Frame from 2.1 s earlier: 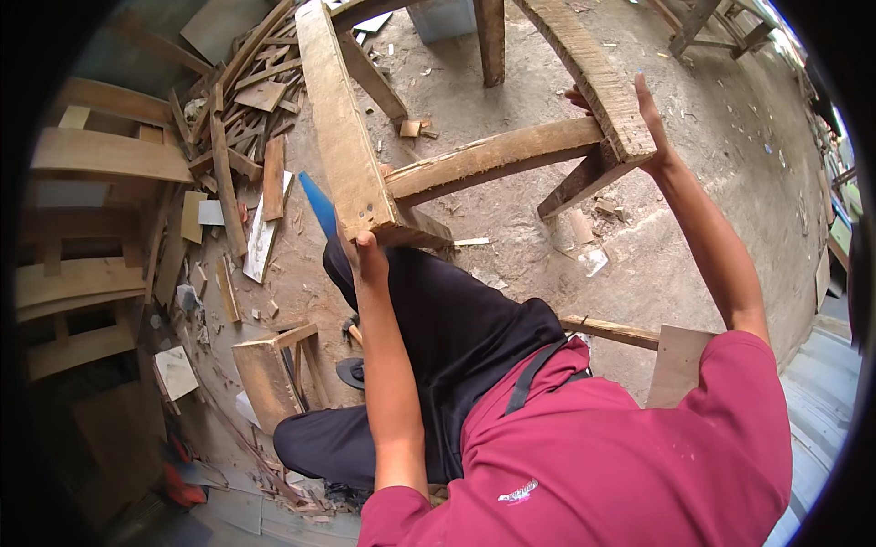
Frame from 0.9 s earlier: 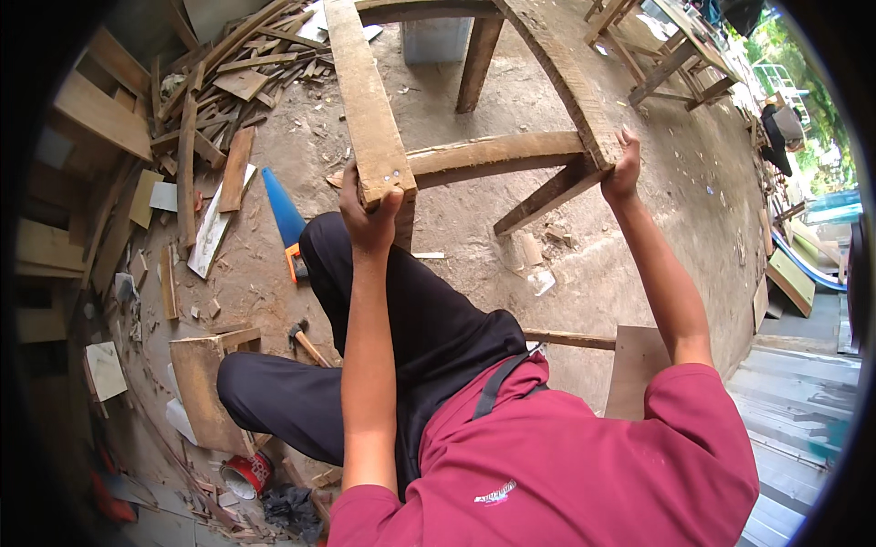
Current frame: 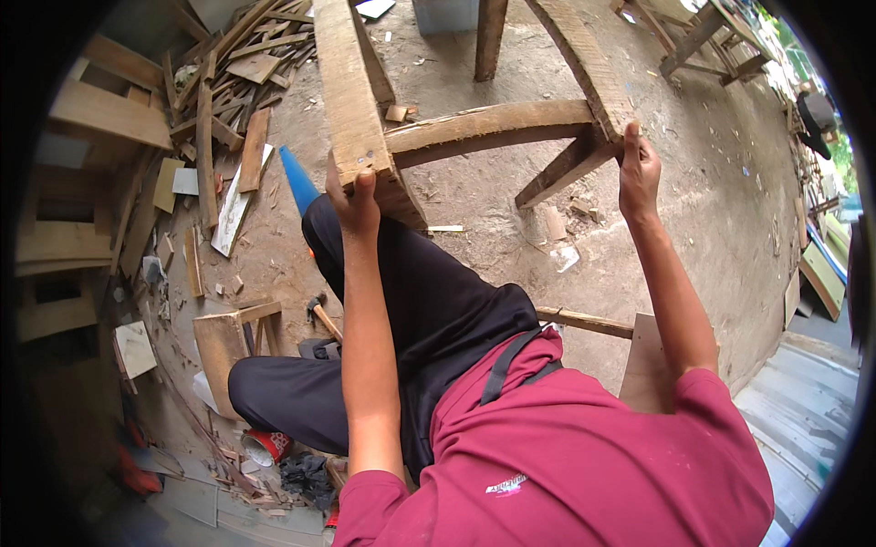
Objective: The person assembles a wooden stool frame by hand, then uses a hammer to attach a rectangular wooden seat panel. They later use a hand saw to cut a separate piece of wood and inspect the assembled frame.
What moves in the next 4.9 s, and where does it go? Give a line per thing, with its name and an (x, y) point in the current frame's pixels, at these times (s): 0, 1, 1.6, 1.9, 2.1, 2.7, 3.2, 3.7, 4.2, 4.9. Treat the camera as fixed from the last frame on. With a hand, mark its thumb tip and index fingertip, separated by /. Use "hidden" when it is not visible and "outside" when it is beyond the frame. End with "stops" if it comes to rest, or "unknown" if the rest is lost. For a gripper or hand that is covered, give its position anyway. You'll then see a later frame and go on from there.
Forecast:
large wooden four-legged frame: (463, 85) (476, 84) (474, 82) (486, 79) (492, 68) (500, 69) (501, 62) (506, 66) (481, 73) (466, 97)
left hand: (362, 175)/(355, 145) (408, 169)/(356, 165) (395, 171)/(350, 171) (377, 175)/(339, 173) (359, 179)/(328, 175) (344, 180)/(316, 168) (363, 177)/(338, 163) (365, 186)/(327, 171) (377, 176)/(343, 157) (404, 188)/(362, 161)
right hand: (633, 125)/(620, 151) (653, 130)/(618, 146) (647, 132)/(608, 120) (636, 133)/(601, 119) (627, 133)/(594, 118) (621, 130)/(587, 116) (638, 126)/(586, 116) (618, 143)/(597, 119) (560, 140)/(597, 116) (583, 142)/(600, 125)

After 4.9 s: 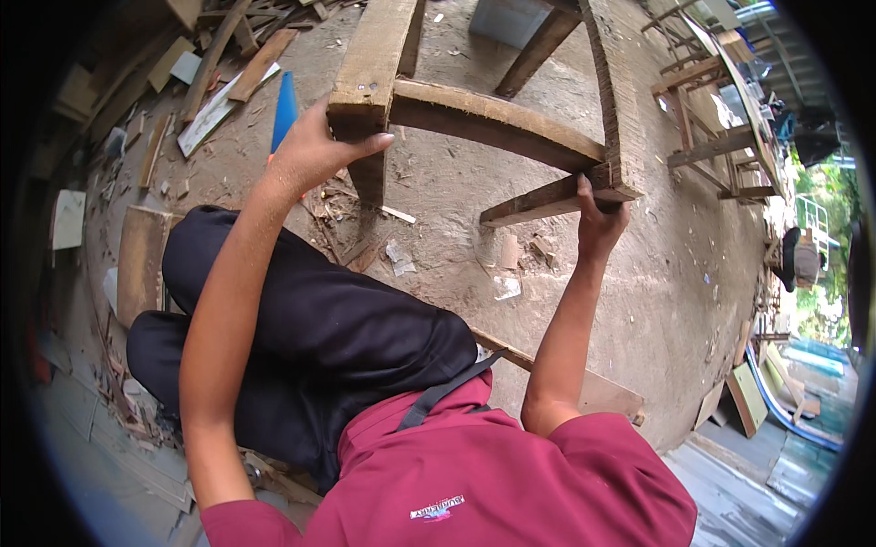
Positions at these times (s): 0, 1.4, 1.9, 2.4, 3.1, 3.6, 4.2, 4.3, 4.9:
wooden crosspiece plank: (500, 123) (519, 128) (523, 129) (522, 127) (520, 127) stops
left hand: (392, 143)/(363, 102) (416, 134)/(389, 86) (418, 130)/(390, 84) (416, 131)/(388, 87) (408, 132)/(387, 90) (401, 140)/(386, 90) (403, 139)/(387, 90) (402, 135)/(386, 91) (402, 134)/(380, 99)

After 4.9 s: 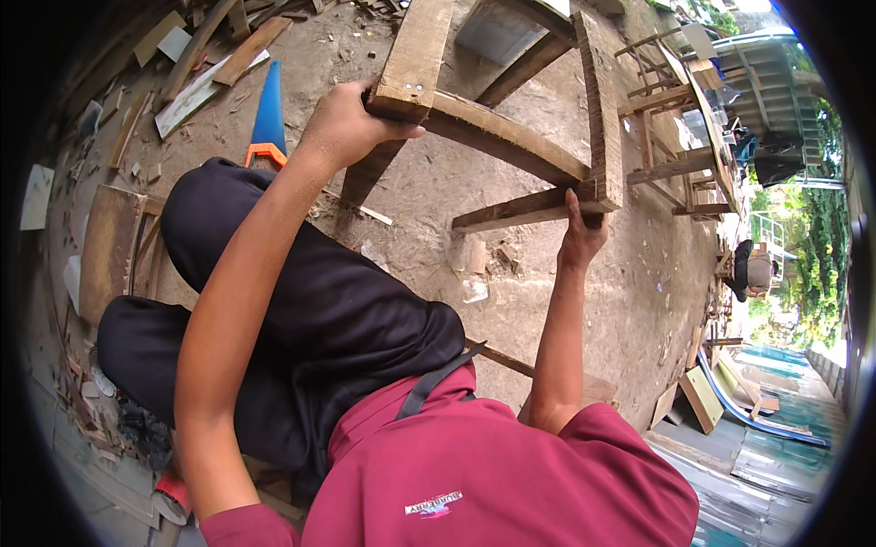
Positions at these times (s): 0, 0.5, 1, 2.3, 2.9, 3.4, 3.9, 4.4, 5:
large wooden four-legged frame: (500, 93) (501, 98) (498, 98) (492, 96) (500, 87) (489, 78) stops
wooden crosspiece plank: (506, 138) (509, 140) (507, 139) (490, 141) (488, 143) (461, 128) (474, 92) (471, 109) (288, 42)
left hand: (419, 134)/(396, 98) (424, 135)/(391, 101) (426, 135)/(388, 96) (366, 80)/(344, 90) (481, 155)/(485, 119) (437, 121)/(444, 110) (482, 124)/(497, 93) (460, 147)/(481, 100) (169, 105)/(245, 42)
right hand: (570, 196)/(586, 192) (570, 197)/(587, 192) (567, 198)/(582, 192) (561, 199)/(575, 200) (559, 201)/(575, 202) (508, 204)/(497, 217) (490, 80)/(459, 87) (500, 76)/(469, 85) (296, 254)/(381, 52)

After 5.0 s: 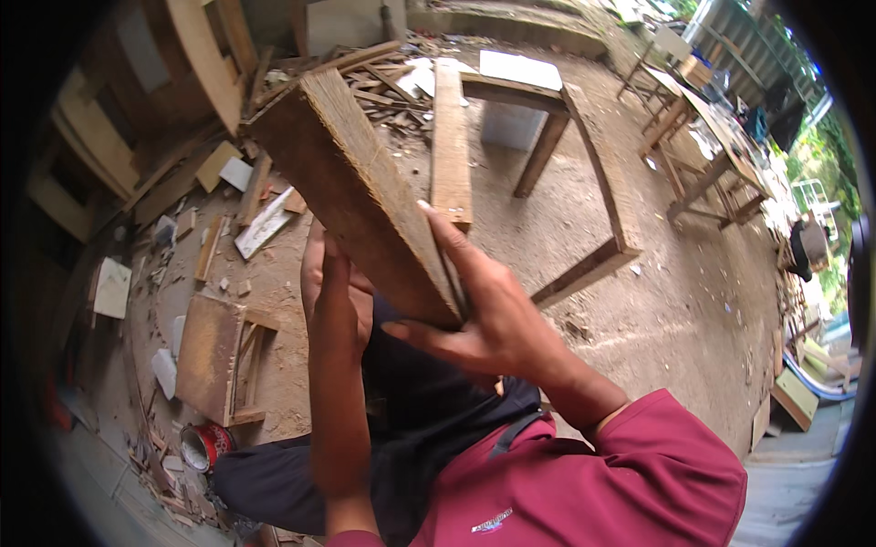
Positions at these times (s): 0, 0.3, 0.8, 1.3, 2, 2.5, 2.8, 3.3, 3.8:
wooden crosspiece plank: (367, 198) (265, 327) (216, 332) (244, 364) (263, 294) (259, 309) (268, 308) (274, 316) (219, 242)
small wooden stool: (219, 360) (219, 360) (219, 360) (219, 360) (205, 354) (205, 340) (203, 323) (207, 323) (228, 323)
left hand: (317, 248)/(337, 199) (201, 315)/(228, 286) (226, 410)/(234, 403) (259, 423)/(258, 421) (208, 375)/(210, 375) (205, 368)/(206, 367) (197, 349)/(192, 356) (219, 347)/(207, 341) (234, 352)/(220, 348)
right hand: (404, 332)/(429, 204) (308, 394)/(306, 300) (245, 378)/(256, 368) (279, 378)/(302, 368) (286, 314)/(296, 340) (282, 325)/(288, 346) (289, 324)/(289, 350) (293, 335)/(297, 359) (261, 298)/(277, 315)

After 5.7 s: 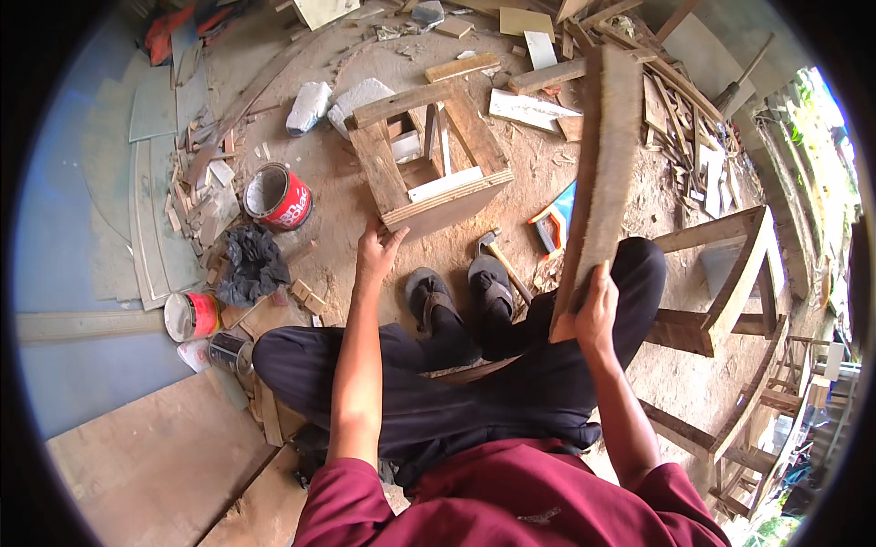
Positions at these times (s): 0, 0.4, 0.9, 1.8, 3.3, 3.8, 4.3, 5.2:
wooden crosspiece plank: (602, 191) (419, 228) (350, 278) (337, 218) (360, 252) stops
claw hammer with wooden handle: (504, 265) (504, 265) (504, 265) (500, 251) (553, 175) (594, 150) (519, 173) (556, 189)
left hand: (405, 228)/(392, 213) (389, 212)/(357, 190) (278, 274)/(297, 219) (351, 230)/(314, 207) (443, 162)/(430, 164) (467, 174)/(441, 189) (462, 173)/(439, 190) (456, 171)/(441, 191)
right hand: (602, 267)/(582, 275) (484, 304)/(511, 272) (510, 223)/(519, 222) (507, 273)/(507, 270) (571, 197)/(548, 206) (590, 186)/(573, 202) (551, 194)/(547, 219) (577, 212)/(569, 235)

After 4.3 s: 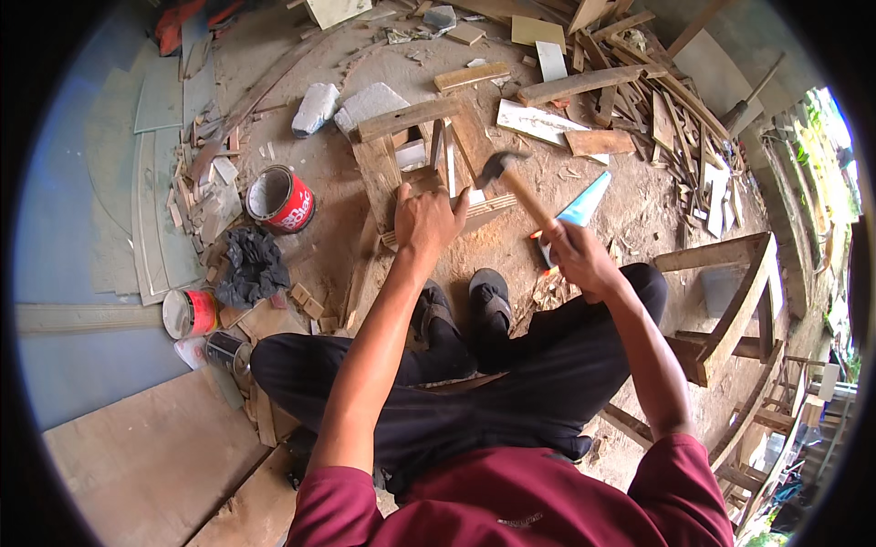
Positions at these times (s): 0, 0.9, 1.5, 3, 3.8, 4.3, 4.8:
small wooden stool: (433, 171) (436, 169) (432, 172) (463, 193) (456, 189) (449, 188) (439, 174)
claw hammer with wooden handle: (524, 196) (559, 213) (545, 208) (599, 227) (590, 234) (512, 189) (535, 185)
left hand: (466, 191)/(442, 207) (461, 189)/(444, 208) (460, 190)/(443, 207) (479, 132)/(448, 136) (453, 116)/(432, 135) (434, 118)/(418, 133) (415, 112)/(400, 129)
right hand: (555, 218)/(549, 242) (580, 236)/(570, 259) (570, 234)/(561, 259) (551, 273)/(546, 274) (540, 244)/(513, 248) (499, 223)/(486, 239) (500, 210)/(481, 231)

